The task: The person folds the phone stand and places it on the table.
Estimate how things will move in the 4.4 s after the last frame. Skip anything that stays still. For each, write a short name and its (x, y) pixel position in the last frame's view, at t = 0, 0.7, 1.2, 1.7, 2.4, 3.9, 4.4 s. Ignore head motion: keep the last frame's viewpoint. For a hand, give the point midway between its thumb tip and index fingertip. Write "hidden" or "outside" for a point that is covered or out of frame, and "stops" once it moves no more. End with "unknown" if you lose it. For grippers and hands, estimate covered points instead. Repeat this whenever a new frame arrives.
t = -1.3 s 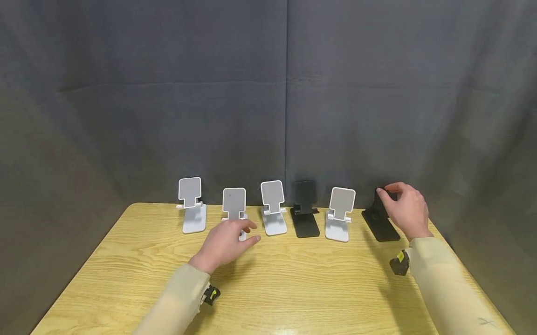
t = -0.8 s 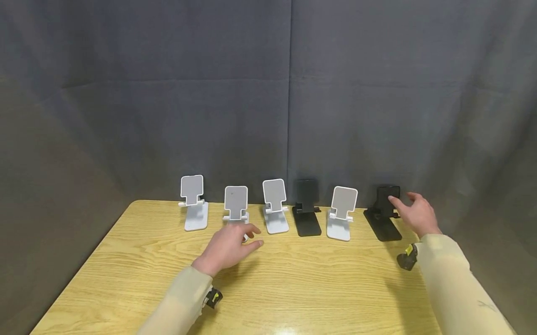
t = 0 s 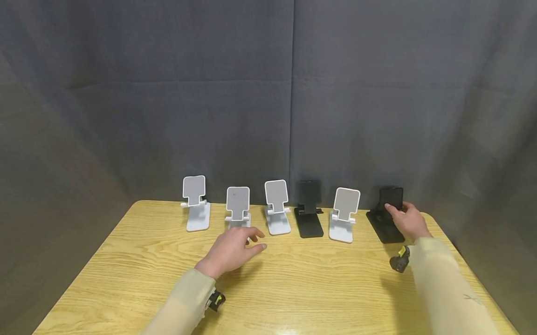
black folding phone stand: (387, 214) (386, 216) (388, 220) (387, 219) (388, 207) (358, 181) (332, 184)
left hand: (266, 237) (266, 238) (266, 239) (267, 239) (268, 239) (274, 234) (283, 226)
right hand: (390, 202) (389, 204) (389, 211) (389, 209) (393, 197) (362, 170) (338, 175)

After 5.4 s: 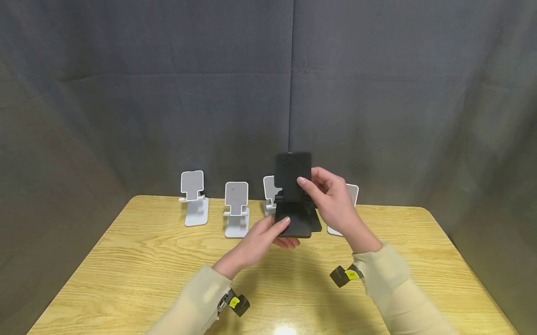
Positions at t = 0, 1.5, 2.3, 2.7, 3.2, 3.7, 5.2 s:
black folding phone stand: (293, 195) (292, 194) (294, 196) (295, 198) (296, 198) (296, 201) (286, 205)
left hand: (292, 220) (295, 217) (295, 218) (297, 221) (298, 220) (297, 222) (287, 210)
right hand: (298, 181) (293, 187) (295, 192) (295, 188) (297, 185) (307, 172) (298, 202)

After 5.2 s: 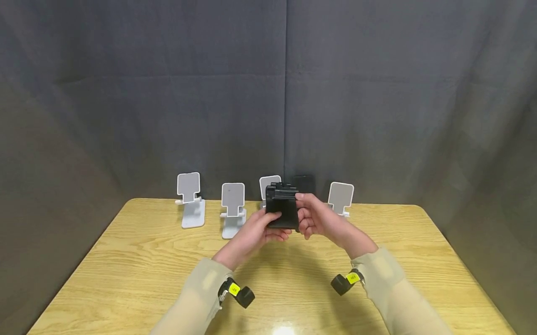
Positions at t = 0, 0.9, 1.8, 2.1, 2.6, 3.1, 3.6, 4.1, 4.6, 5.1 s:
black folding phone stand: (282, 205) (281, 206) (282, 202) (283, 200) (284, 201) (288, 204) (294, 205) (313, 199) (342, 194) (371, 199)
left hand: (284, 210) (280, 202) (278, 208) (279, 209) (280, 210) (283, 213) (285, 219) stops
right hand: (294, 202) (292, 208) (292, 207) (293, 207) (291, 210) (293, 208) (302, 207) (320, 202) (346, 197) (372, 200)

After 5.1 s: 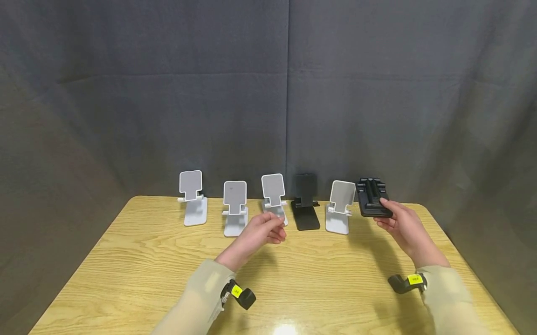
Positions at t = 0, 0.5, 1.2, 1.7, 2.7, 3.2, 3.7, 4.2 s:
black folding phone stand: (373, 197) (393, 211) (392, 222) (393, 226) stops
right hand: (374, 199) (392, 211) (392, 221) (399, 225) (394, 228) (393, 229) (397, 223) (384, 208)

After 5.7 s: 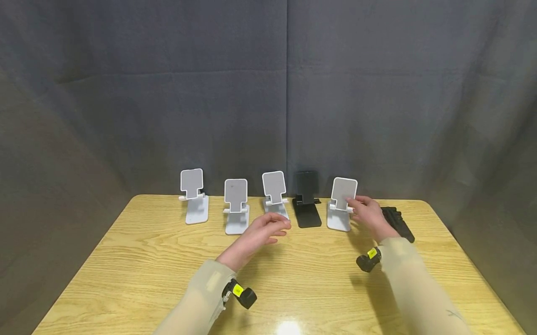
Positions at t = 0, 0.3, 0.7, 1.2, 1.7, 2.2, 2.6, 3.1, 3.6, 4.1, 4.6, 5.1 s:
white folding phone stand: (341, 205) (341, 205) (341, 205) (341, 203) (336, 195) (315, 191) (302, 191) (288, 195) (285, 200) (285, 200) (285, 201) (288, 203)
left hand: (288, 218) (286, 214) (281, 213) (280, 212) (279, 212) (280, 210) (283, 211) (289, 214) (290, 217) (289, 217) (289, 217) (292, 221)
right hand: (348, 197) (346, 197) (346, 195) (346, 193) (341, 183) (321, 179) (309, 178) (296, 182) (292, 186) (291, 190) (286, 197) (288, 197)

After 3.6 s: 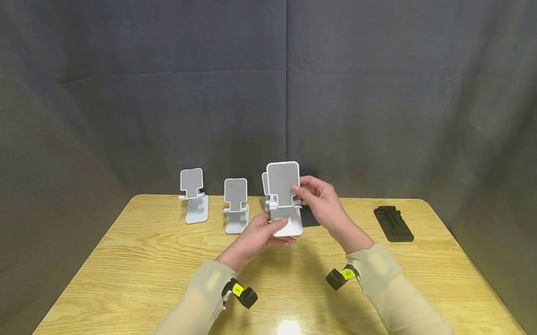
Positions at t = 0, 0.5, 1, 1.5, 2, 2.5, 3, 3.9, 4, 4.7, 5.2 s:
white folding phone stand: (284, 199) (285, 199) (286, 201) (289, 203) (289, 204) (287, 203) (287, 203) (281, 209) (281, 209) (281, 207) (284, 204)
left hand: (290, 216) (289, 216) (288, 216) (292, 220) (293, 221) (291, 218) (290, 219) (285, 213) (284, 213) (280, 203) (282, 208)
right hand: (291, 186) (291, 190) (285, 197) (288, 196) (289, 195) (301, 185) (303, 183) (293, 198) (293, 199) (293, 204) (292, 205)

